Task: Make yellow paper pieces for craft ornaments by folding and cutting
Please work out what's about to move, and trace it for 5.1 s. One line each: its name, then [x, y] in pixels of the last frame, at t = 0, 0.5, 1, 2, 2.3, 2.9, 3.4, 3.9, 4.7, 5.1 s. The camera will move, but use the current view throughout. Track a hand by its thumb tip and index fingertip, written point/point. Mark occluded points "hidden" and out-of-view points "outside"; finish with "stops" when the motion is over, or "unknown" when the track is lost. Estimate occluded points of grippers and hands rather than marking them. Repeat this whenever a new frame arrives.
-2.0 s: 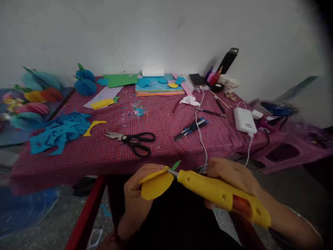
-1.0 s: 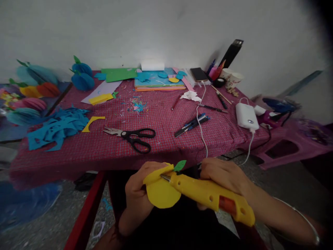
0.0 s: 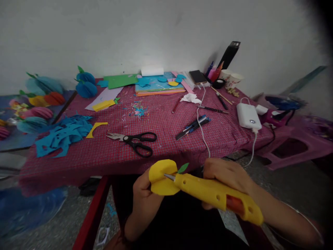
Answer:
yellow hot glue gun: [214, 192] [215, 187] [214, 143] [212, 117] [216, 120] stops
yellow paper fruit ornament with green leaf: [163, 177] [164, 180] [163, 179] [167, 184] [170, 180] [170, 163] [171, 164] [173, 165] [169, 168] [169, 175]
left hand: [172, 182]/[170, 167] [173, 185]/[170, 172] [172, 184]/[171, 177] [172, 184]/[171, 174] [178, 183]/[174, 169] [171, 169]/[171, 162] [171, 168]/[174, 166] [170, 168]/[177, 168] [169, 167]/[169, 161] [168, 172]/[170, 171]
right hand: [203, 209]/[210, 188] [201, 199]/[206, 180] [208, 147]/[212, 142] [209, 123]/[214, 114] [204, 171]/[193, 139] [173, 167]/[175, 165] [174, 166]/[176, 166] [173, 168]/[173, 169] [175, 167]/[179, 165] [175, 176]/[172, 174]

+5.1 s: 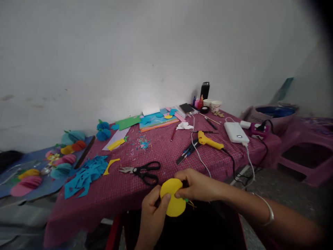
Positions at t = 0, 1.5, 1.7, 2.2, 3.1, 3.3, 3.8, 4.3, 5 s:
yellow paper fruit ornament with green leaf: [173, 197] [179, 199] [178, 200] [171, 187] [174, 167] [171, 172] [170, 171] [168, 174] [172, 174]
left hand: [171, 194]/[174, 195] [173, 192]/[172, 195] [172, 187]/[172, 197] [167, 189]/[167, 184] [161, 188]/[150, 177] [151, 184]/[152, 180] [160, 190]/[160, 184] [163, 193]/[163, 192] [167, 188]/[170, 187]
right hand: [178, 198]/[175, 196] [177, 192]/[181, 193] [176, 192]/[179, 194] [177, 167]/[178, 168] [176, 167]/[172, 168] [173, 171]/[170, 166] [172, 176]/[173, 171] [170, 179]/[171, 176] [175, 176]/[169, 172]

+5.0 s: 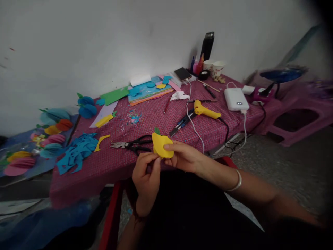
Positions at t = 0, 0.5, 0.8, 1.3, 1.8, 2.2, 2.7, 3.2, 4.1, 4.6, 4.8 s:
yellow paper fruit ornament with green leaf: [162, 146] [159, 157] [153, 154] [153, 152] [152, 152] [154, 159] [154, 155] [155, 155] [156, 157] [157, 156] [155, 151]
left hand: [158, 159]/[160, 158] [150, 157]/[151, 148] [152, 156]/[149, 149] [160, 155]/[154, 147] [159, 155]/[153, 149] [155, 160]/[152, 159] [160, 159]/[153, 153] [155, 164]/[155, 161] [158, 165]/[158, 163] [157, 160]/[160, 161] [154, 159]/[155, 163]
right hand: [165, 148]/[159, 144] [161, 160]/[157, 152] [162, 157]/[157, 148] [160, 156]/[159, 147] [167, 164]/[166, 155] [165, 172]/[168, 162] [164, 174]/[169, 161] [161, 172]/[166, 164] [163, 170]/[167, 166] [168, 163]/[168, 166] [168, 159]/[171, 159]

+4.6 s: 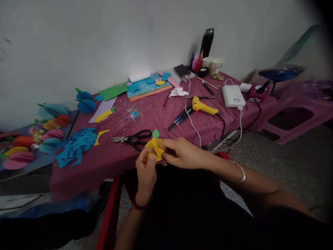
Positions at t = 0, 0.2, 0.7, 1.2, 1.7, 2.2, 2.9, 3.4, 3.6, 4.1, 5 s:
yellow paper fruit ornament with green leaf: [156, 148] [154, 144] [155, 145] [152, 154] [157, 150] [155, 150] [155, 155] [154, 154] [155, 153] [163, 147] [158, 151]
left hand: [155, 152]/[158, 153] [152, 152]/[153, 156] [155, 153]/[154, 157] [157, 156]/[146, 145] [157, 153]/[152, 151] [158, 152]/[150, 146] [164, 160]/[149, 142] [146, 165]/[146, 143] [152, 163]/[148, 143] [165, 158]/[155, 142] [147, 155]/[145, 142]
right hand: [166, 155]/[166, 158] [166, 151]/[168, 152] [161, 150]/[162, 147] [163, 152]/[163, 154] [161, 153]/[161, 149] [162, 151]/[158, 143] [163, 170]/[161, 155] [162, 149]/[162, 143] [162, 147]/[161, 146] [162, 161]/[162, 145] [162, 149]/[169, 143]

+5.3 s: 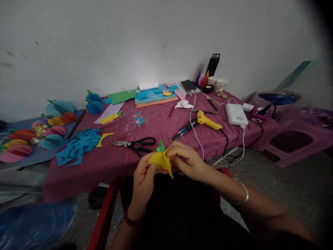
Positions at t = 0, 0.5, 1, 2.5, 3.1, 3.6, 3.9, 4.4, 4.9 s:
left hand: [154, 163]/[155, 154] [169, 175]/[155, 150] [157, 164]/[153, 150] [165, 182]/[156, 151] [173, 174]/[159, 149] [172, 174]/[162, 151] [172, 171]/[165, 152] [159, 163]/[145, 147] [160, 168]/[159, 167]
right hand: [173, 155]/[168, 161] [168, 156]/[172, 155] [168, 156]/[170, 151] [167, 157]/[167, 152] [165, 170]/[167, 159] [165, 169]/[168, 162] [165, 170]/[169, 168] [166, 168]/[169, 169] [166, 163]/[169, 167]

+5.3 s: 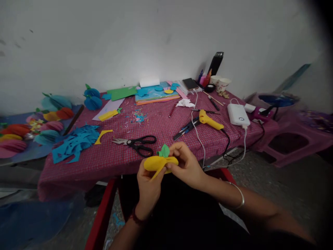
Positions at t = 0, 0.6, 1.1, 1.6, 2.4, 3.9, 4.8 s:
yellow paper fruit ornament with green leaf: [161, 163] [163, 167] [164, 168] [163, 171] [158, 150] [162, 160] [162, 166]
left hand: [164, 166]/[155, 160] [164, 169]/[157, 163] [166, 171]/[164, 167] [162, 168]/[161, 164] [154, 158]/[152, 152] [155, 157]/[158, 153] [162, 166]/[156, 162]
right hand: [166, 164]/[169, 154] [168, 167]/[172, 170] [169, 167]/[174, 170] [165, 169]/[171, 169] [165, 177]/[161, 167] [166, 177]/[173, 167] [169, 160]/[167, 162]

